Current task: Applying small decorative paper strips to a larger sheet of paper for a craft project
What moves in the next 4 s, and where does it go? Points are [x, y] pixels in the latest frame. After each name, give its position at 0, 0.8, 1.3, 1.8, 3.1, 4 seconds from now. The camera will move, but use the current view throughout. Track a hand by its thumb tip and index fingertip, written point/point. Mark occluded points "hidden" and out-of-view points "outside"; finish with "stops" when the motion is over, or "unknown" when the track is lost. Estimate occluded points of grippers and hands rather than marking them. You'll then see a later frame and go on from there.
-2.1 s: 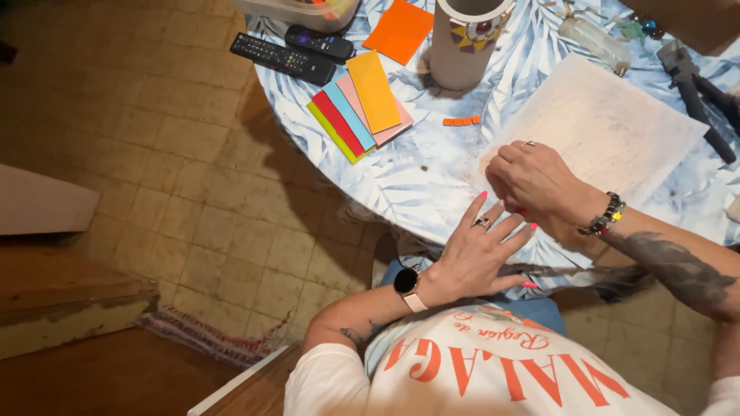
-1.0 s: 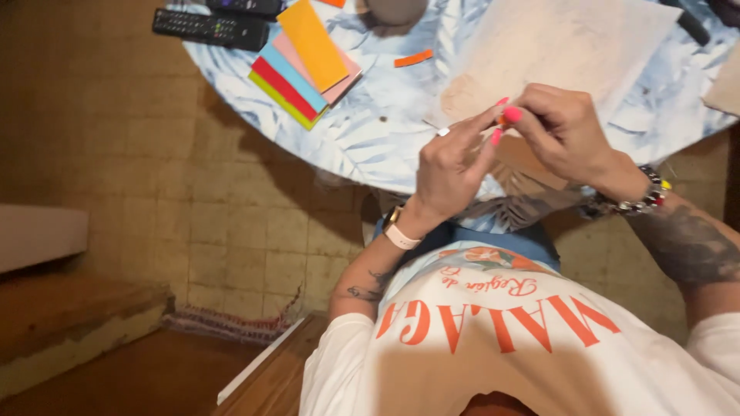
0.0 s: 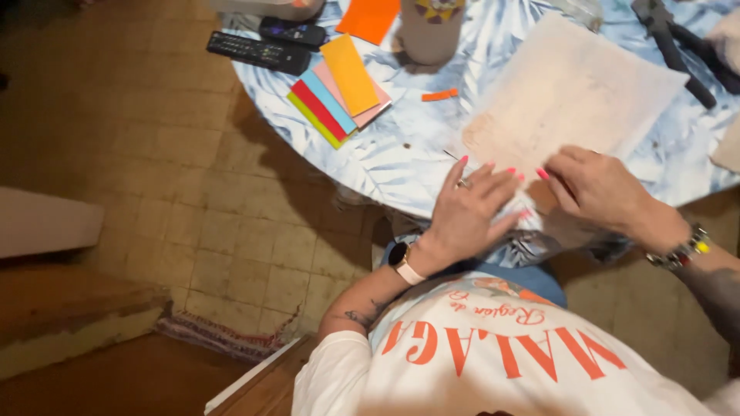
left hand: [524, 214]/[519, 179] [525, 246]/[521, 188] [523, 246]/[520, 188] [521, 247]/[519, 190] [520, 247]/[519, 187] [504, 133]/[504, 93]
right hand: [544, 180]/[555, 178] [566, 186]/[568, 183] [540, 180]/[532, 168] [503, 160]/[498, 156] [502, 164]/[505, 157] [501, 108]/[506, 132]

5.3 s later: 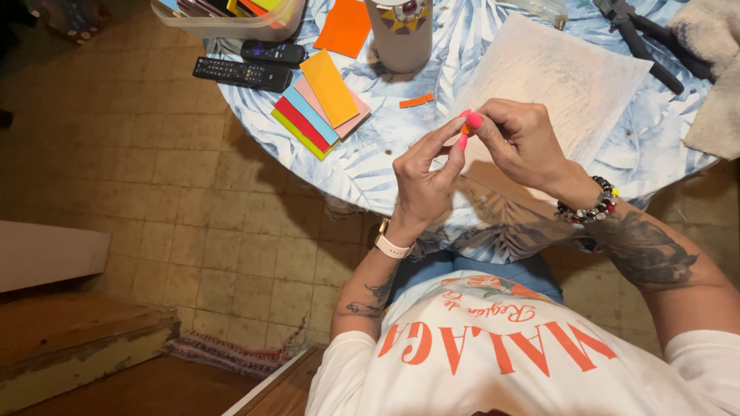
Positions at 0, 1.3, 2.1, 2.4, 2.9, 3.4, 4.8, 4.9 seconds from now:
small orange mosaic tile: [465, 129] hidden hidden hidden hidden hidden [488, 170] [488, 170]
left hand: [461, 141]/[461, 118] [502, 235]/[500, 190] [502, 238]/[498, 188] [503, 240]/[501, 187] [503, 242]/[503, 188] [501, 241]/[503, 190] [481, 180]/[484, 159] [484, 181]/[485, 161]
right hand: [471, 111]/[472, 136] [465, 151]/[478, 152] [482, 161]/[487, 156] [508, 170]/[514, 168] [537, 182]/[545, 182] [512, 174]/[527, 173] [492, 163]/[497, 179] [492, 164]/[497, 180]

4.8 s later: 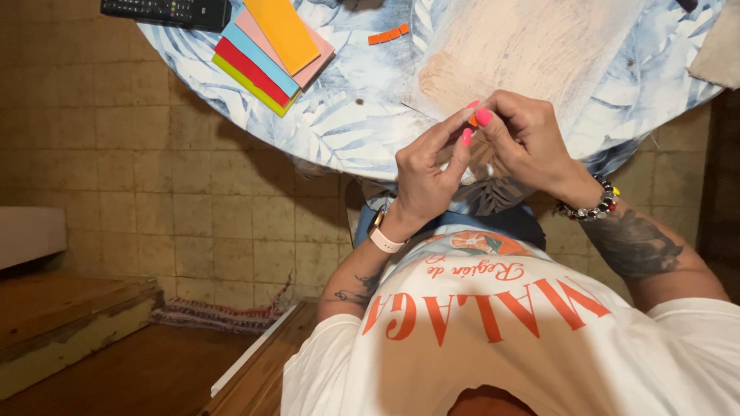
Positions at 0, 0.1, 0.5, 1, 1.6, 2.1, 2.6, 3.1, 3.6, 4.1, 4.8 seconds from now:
left hand: [466, 133]/[468, 107] [469, 134]/[469, 110] [475, 135]/[473, 113] [488, 180]/[478, 139] [495, 201]/[477, 139] [491, 202]/[474, 138] [488, 201]/[473, 140] [488, 200]/[474, 138] [497, 175]/[462, 93] [371, 99]/[477, 75] [375, 127]/[467, 99]
right hand: [478, 111]/[482, 130] [477, 112]/[482, 131] [480, 114]/[482, 139] [510, 122]/[524, 119] [508, 125]/[519, 124] [477, 117]/[486, 110] [447, 95]/[450, 89] [464, 102]/[465, 96] [526, 125]/[505, 120] [463, 170]/[457, 161] [463, 176]/[455, 159]

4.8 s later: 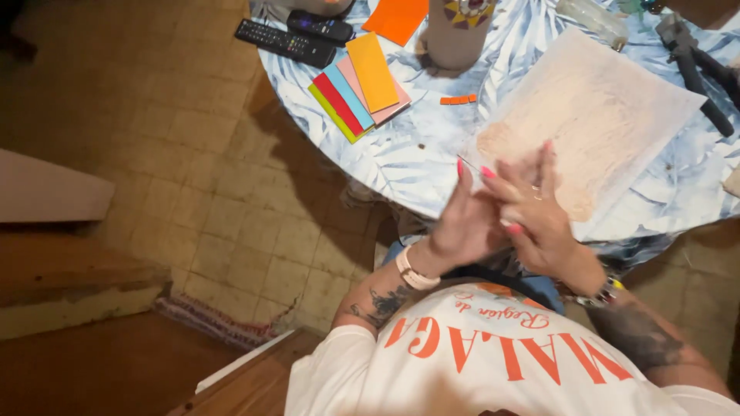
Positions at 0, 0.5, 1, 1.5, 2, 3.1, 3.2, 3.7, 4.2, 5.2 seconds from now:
small orange mosaic tile: hidden hidden [564, 169] [552, 179] [565, 164] [509, 157] [508, 159] [509, 154] [513, 162] [517, 170]
left hand: [449, 167]/[530, 162] [513, 247]/[565, 197] [554, 215]/[541, 170] [383, 134]/[387, 114] [295, 53]/[297, 21] [512, 172]/[514, 141] [508, 169]/[515, 143] [504, 156]/[517, 142] [507, 165]/[518, 150] [517, 177]/[518, 161]
right hand: [512, 226]/[507, 211] [616, 141]/[594, 120] [569, 169]/[550, 176] [558, 170]/[545, 183] [569, 159]/[558, 167] [507, 150]/[502, 160] [506, 152]/[501, 162] [516, 151]/[500, 164] [516, 158]/[508, 168] [523, 162]/[518, 175]

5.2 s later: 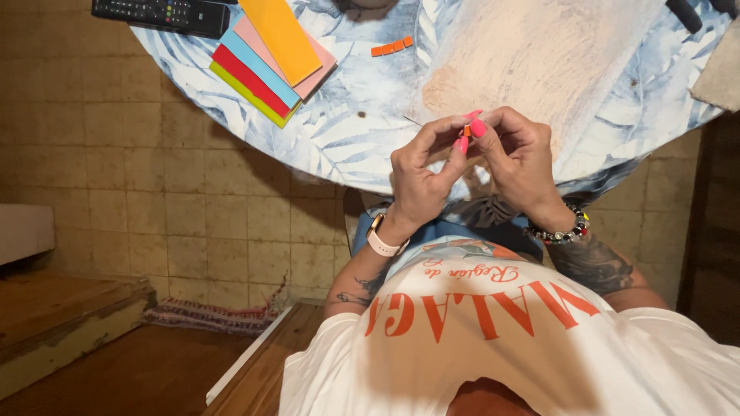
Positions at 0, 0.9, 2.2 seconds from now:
left hand: [469, 141]/[467, 121] [470, 145]/[468, 126] [395, 121]/[399, 104]
right hand: [472, 120]/[470, 135] [485, 118]/[466, 137] [421, 31]/[428, 26]

